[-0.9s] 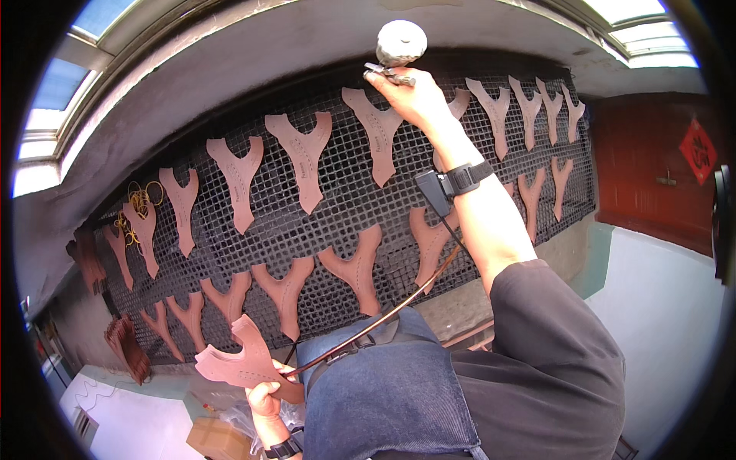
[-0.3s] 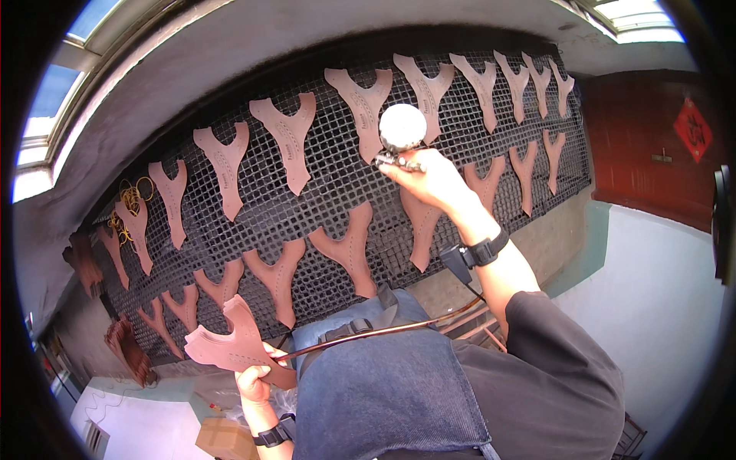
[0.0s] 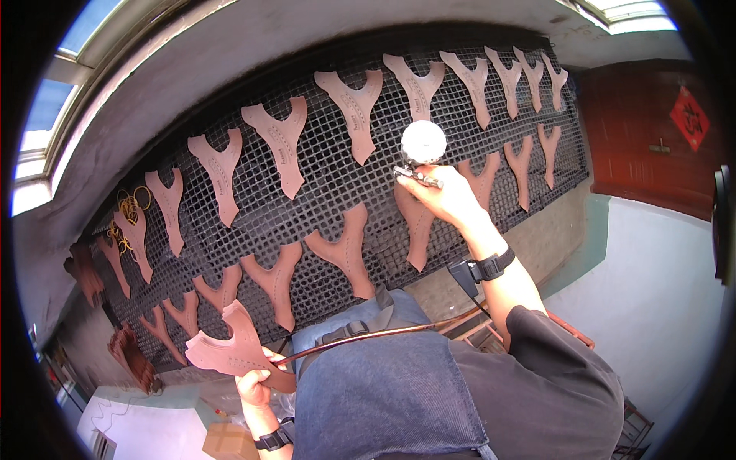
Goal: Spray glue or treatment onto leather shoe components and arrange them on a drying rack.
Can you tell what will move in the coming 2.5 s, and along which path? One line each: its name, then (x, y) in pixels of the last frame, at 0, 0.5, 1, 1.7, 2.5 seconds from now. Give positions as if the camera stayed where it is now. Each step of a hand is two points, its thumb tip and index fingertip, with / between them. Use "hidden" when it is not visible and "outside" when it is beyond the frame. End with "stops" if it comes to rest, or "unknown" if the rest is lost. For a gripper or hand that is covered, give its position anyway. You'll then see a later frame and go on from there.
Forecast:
metal spray gun with round cup: (421, 156) (419, 72) (420, 43) (400, 166) (308, 84)
Y-shaped pinkish-brown leather shoe piece: (239, 351) (242, 355) (239, 358) (211, 366) (190, 371)
left hand: (262, 375)/(265, 354) (267, 379)/(268, 357) (265, 381)/(268, 359) (232, 389)/(236, 370) (209, 394)/(212, 374)
right hand: (401, 183)/(413, 185) (393, 95)/(406, 99) (383, 65)/(393, 64) (374, 197)/(380, 188) (275, 117)/(298, 112)

